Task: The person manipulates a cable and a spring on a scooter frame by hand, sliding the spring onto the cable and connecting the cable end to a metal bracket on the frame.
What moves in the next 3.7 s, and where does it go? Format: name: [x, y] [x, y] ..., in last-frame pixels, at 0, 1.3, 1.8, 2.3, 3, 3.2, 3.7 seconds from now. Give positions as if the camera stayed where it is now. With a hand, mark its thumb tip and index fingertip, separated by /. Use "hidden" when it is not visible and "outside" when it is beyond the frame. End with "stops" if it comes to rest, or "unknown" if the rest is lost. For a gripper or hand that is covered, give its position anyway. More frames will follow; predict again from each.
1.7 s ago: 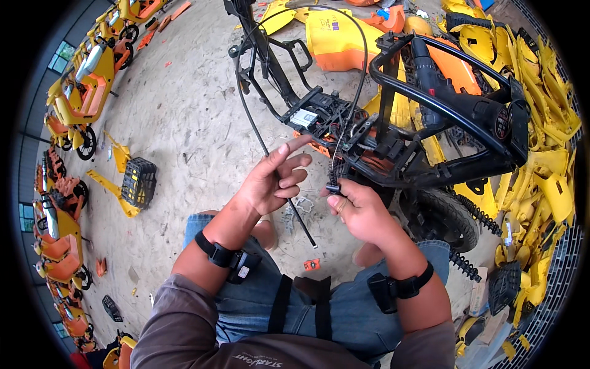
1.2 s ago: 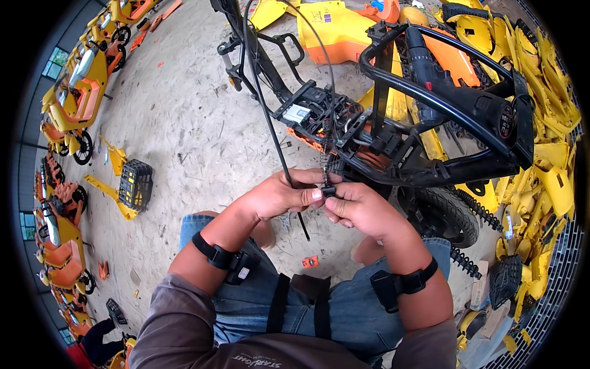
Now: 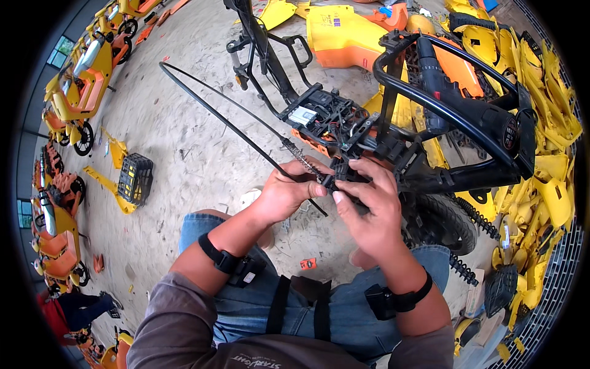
black brake cable with coil spring: [214, 112] [213, 109] [216, 113] [217, 111] [227, 115] [223, 112] [228, 114]
right hand: [342, 196]/[346, 183] [346, 179]/[331, 185] [348, 179]/[333, 187] [349, 179]/[335, 189] [348, 178]/[335, 190] [338, 192]/[337, 181] [344, 184]/[334, 190]

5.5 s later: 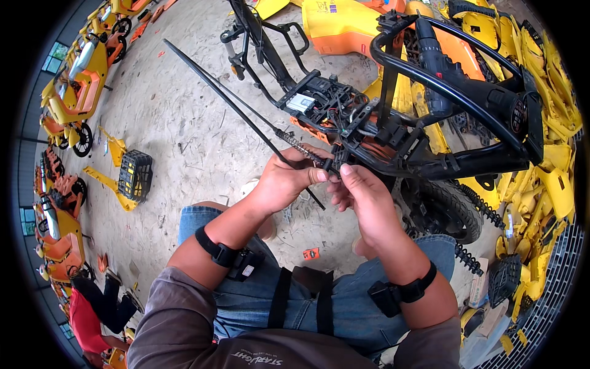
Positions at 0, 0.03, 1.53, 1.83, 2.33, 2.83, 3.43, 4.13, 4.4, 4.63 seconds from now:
black brake cable with coil spring: [226, 100] [226, 100] [238, 98] [241, 95] [245, 93] stops

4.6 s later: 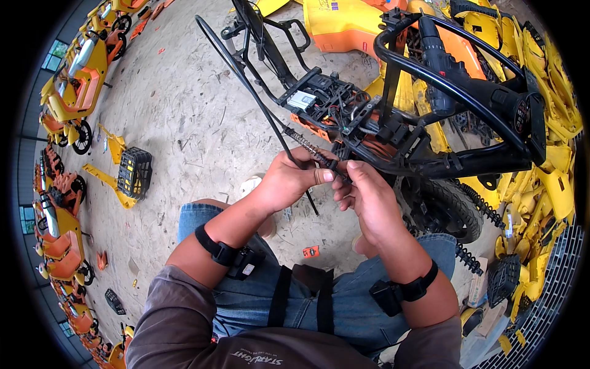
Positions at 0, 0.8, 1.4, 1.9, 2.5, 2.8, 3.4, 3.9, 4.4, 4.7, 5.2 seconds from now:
right hand: [353, 165]/[341, 169] [353, 164]/[341, 172] [360, 160]/[346, 169] [356, 162]/[343, 173] [352, 165]/[336, 181] [359, 161]/[342, 177] [352, 165]/[334, 180] [354, 162]/[334, 185] [361, 158]/[337, 180] [367, 154]/[342, 177] [354, 160]/[335, 179]

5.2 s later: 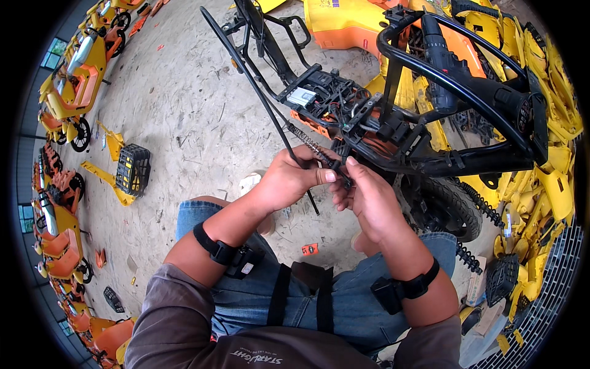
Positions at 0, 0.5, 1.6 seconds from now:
black brake cable with coil spring: [253, 85] [260, 75] [241, 95]
left hand: [334, 176]/[339, 161] [339, 182]/[344, 164] [323, 147]/[329, 155]
right hand: [355, 157]/[336, 177] [343, 166]/[342, 184] [359, 162]/[345, 173]

